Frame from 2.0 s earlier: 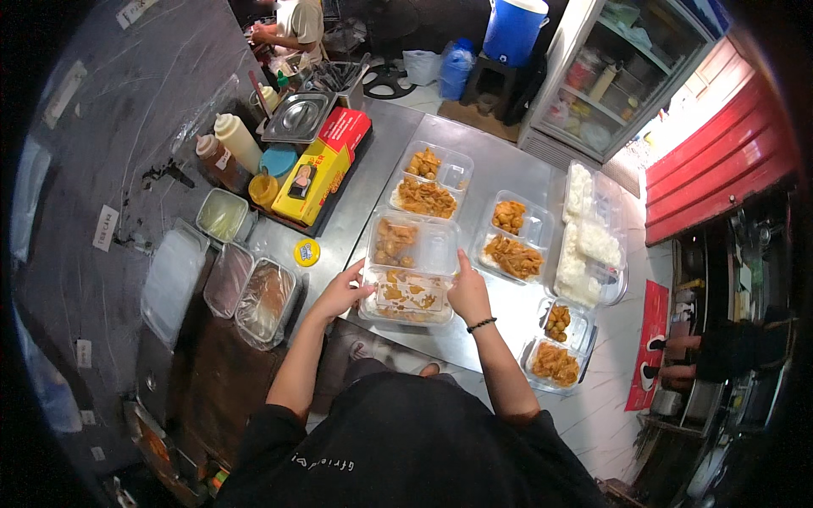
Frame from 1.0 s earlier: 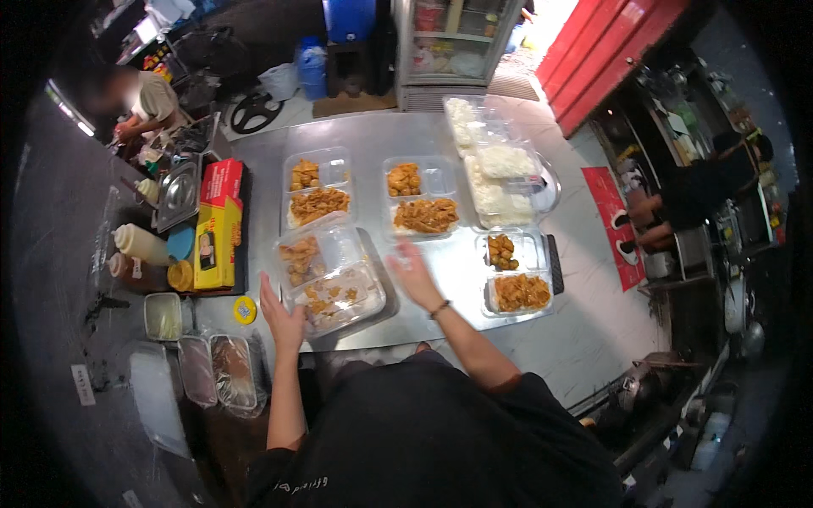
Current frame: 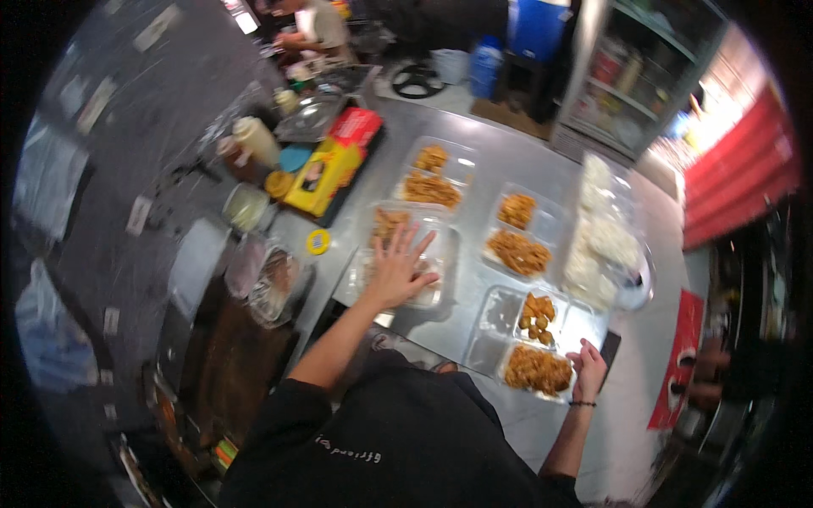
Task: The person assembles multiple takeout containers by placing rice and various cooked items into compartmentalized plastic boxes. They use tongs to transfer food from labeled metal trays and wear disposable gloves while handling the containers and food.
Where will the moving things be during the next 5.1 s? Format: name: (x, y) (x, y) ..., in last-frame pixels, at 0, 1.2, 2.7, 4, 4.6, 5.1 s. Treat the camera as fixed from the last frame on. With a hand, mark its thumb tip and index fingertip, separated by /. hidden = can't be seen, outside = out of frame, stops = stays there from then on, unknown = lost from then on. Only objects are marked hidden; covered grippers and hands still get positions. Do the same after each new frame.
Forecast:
compartment container with rice and meat: (549, 343) (399, 248) stops
clear plastic container lid: hidden (206, 271) (404, 250) (415, 241) (394, 245) (394, 245)
left hand: (439, 278)/(433, 233) (189, 310)/(190, 313) (411, 203)/(409, 202) (430, 302)/(434, 252) (286, 285)/(304, 276) (245, 484)/(249, 488)
right hand: (582, 347)/(581, 340) (461, 207)/(473, 192) (454, 247)/(462, 233) (463, 238)/(459, 201) (505, 235)/(513, 219) (294, 227)/(305, 200)

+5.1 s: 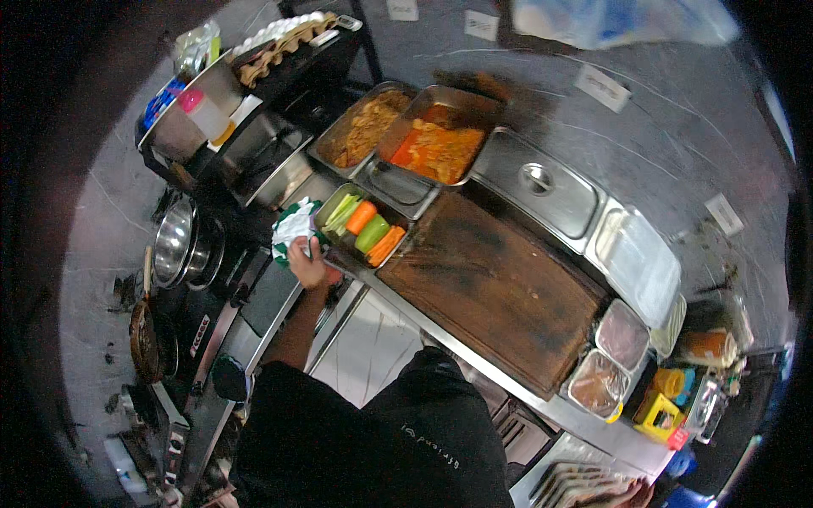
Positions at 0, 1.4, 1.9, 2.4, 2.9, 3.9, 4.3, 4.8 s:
green and white cloth: (296, 229) (596, 416) (562, 470) (510, 443) (449, 378) (281, 226) stops
clear disposable glove: hidden hidden hidden hidden hidden hidden (215, 31) (199, 39)
left hand: (312, 239)/(306, 241) (623, 362)/(637, 383) (532, 476)/(539, 474) outside/(562, 493) (402, 440)/(420, 373) (186, 66)/(188, 56) (212, 52)/(203, 47) (198, 53)/(187, 39)
right hand: (642, 485)/(652, 487) (554, 433)/(614, 413) (589, 499)/(577, 490) (540, 457)/(528, 435) (454, 373)/(454, 341) (306, 128)/(314, 116) (298, 105)/(296, 88) (197, 53)/(200, 42)

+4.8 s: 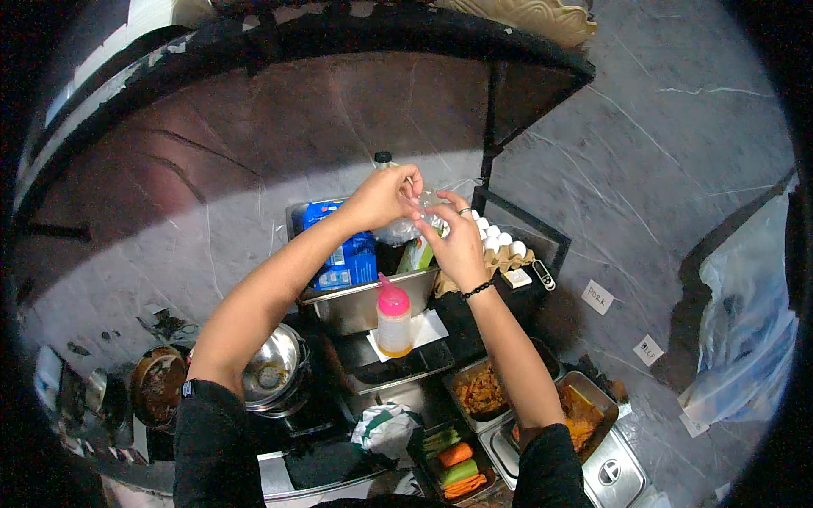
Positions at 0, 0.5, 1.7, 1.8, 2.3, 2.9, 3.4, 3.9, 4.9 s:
clear disposable glove: (429, 206) (428, 204) (424, 224) (426, 220) (431, 211) (443, 207) (516, 163) (581, 347) hidden
left hand: (418, 220)/(415, 192) (423, 220)/(415, 191) (421, 211)/(415, 208) (427, 209)/(419, 201) (411, 205)/(405, 195) (440, 259)/(423, 243) (440, 256)/(428, 204) (544, 276)/(530, 259) unknown
right hand: (420, 224)/(428, 210) (423, 217)/(431, 212) (431, 234)/(440, 214) (432, 226)/(440, 225) (427, 222)/(442, 213) (458, 180)/(457, 185) (628, 164)/(614, 162) (686, 384)/(667, 385) unknown

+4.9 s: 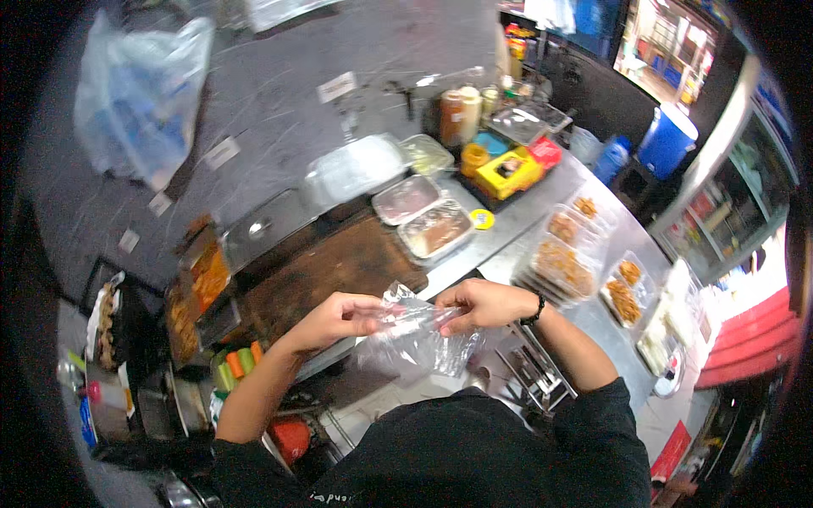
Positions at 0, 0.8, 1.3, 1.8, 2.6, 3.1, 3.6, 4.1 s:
clear disposable glove: (414, 334) (503, 308) (449, 363) (477, 359) (528, 422) (498, 368) (514, 367) (510, 396)
left hand: (378, 335)/(396, 309) (485, 316)/(470, 312) (423, 375)/(434, 368) (455, 399)/(469, 393) (527, 431)/(537, 378) (469, 374)/(483, 348) (491, 342)/(523, 341) (480, 366)/(523, 363)
right hand: (445, 337)/(440, 326) (474, 325)/(479, 318) (462, 339)/(461, 348) (473, 363)/(481, 364) (489, 458)/(487, 448) (502, 432)/(503, 430) (505, 420)/(510, 414) (560, 388)/(558, 385)

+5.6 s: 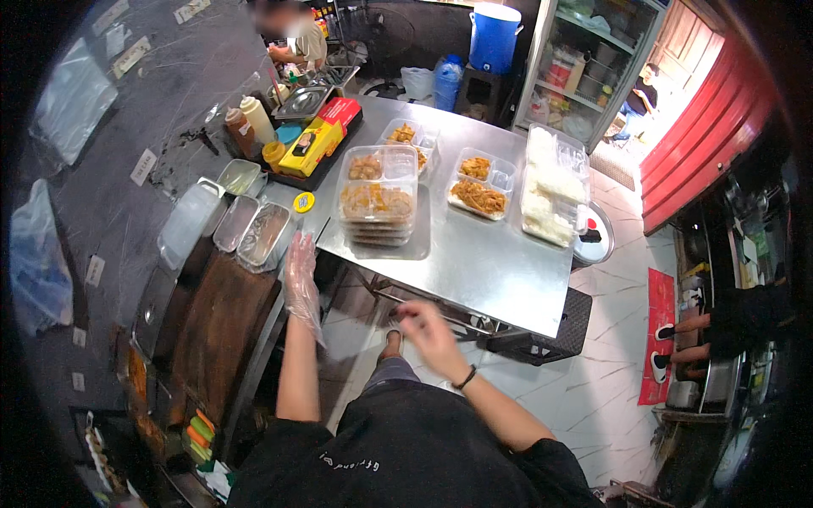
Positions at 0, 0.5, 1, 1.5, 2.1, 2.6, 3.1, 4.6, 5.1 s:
stack of lidded takeout containers: (379, 210) (384, 199) (386, 212) (438, 251) (540, 288) (528, 265) stops
compartment container with rice and meat: (379, 188) (381, 186) (382, 194) (437, 233) (551, 279) hidden hidden (552, 259) (552, 259)
clear plastic container lid: (379, 184) (380, 183) (382, 191) (437, 229) (552, 277) hidden hidden (555, 256) (555, 256)
clear plastic container lid: hidden hidden hidden hidden hidden (187, 228) (193, 239) (159, 207) hidden
left hand: (293, 245)/(298, 233) (353, 199)/(345, 181) (356, 202)/(353, 199) (409, 231)/(407, 230) (528, 262)/(511, 248) (183, 258)/(174, 270) (184, 265)/(184, 279) (142, 219)/(148, 218) (394, 279)/(414, 262)
right hand: (404, 321)/(402, 310) (429, 199)/(437, 199) (414, 213)/(422, 219) (473, 264)/(456, 269) (595, 297)/(580, 297) (555, 173)/(563, 171) (353, 183)/(351, 166) (348, 225)/(348, 207) (431, 354)/(434, 354)

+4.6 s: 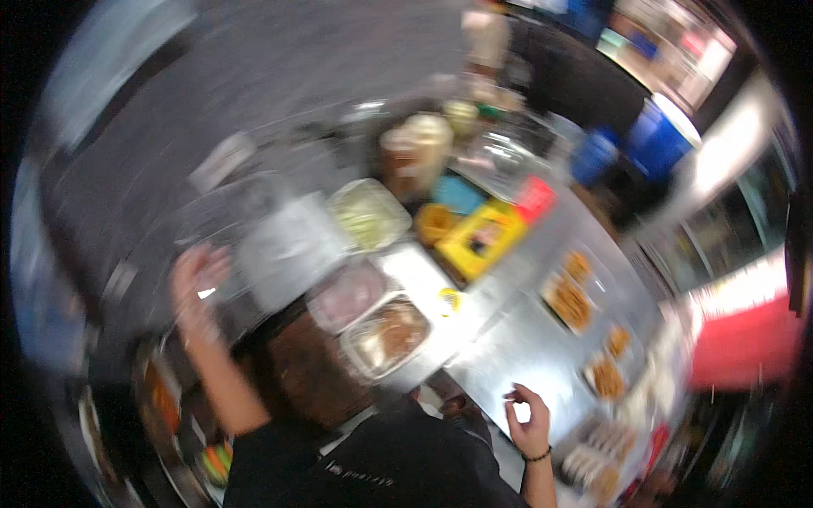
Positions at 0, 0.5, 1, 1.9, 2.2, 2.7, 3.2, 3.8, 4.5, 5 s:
clear plastic container lid: (235, 235) hidden hidden (694, 462) (688, 460) (687, 452) (686, 437) (629, 438) (531, 373) (562, 279)
left hand: (205, 252)/(213, 241) (527, 480)/(544, 459) outside outside outside outside/(578, 507) (567, 507)/(581, 501) (573, 500)/(589, 496) (546, 304)/(541, 292) (575, 231)/(571, 226)
right hand: (507, 406)/(516, 387) (501, 502)/(502, 500) outside outside outside outside outside outside (573, 393)/(586, 381) (592, 294)/(592, 293)

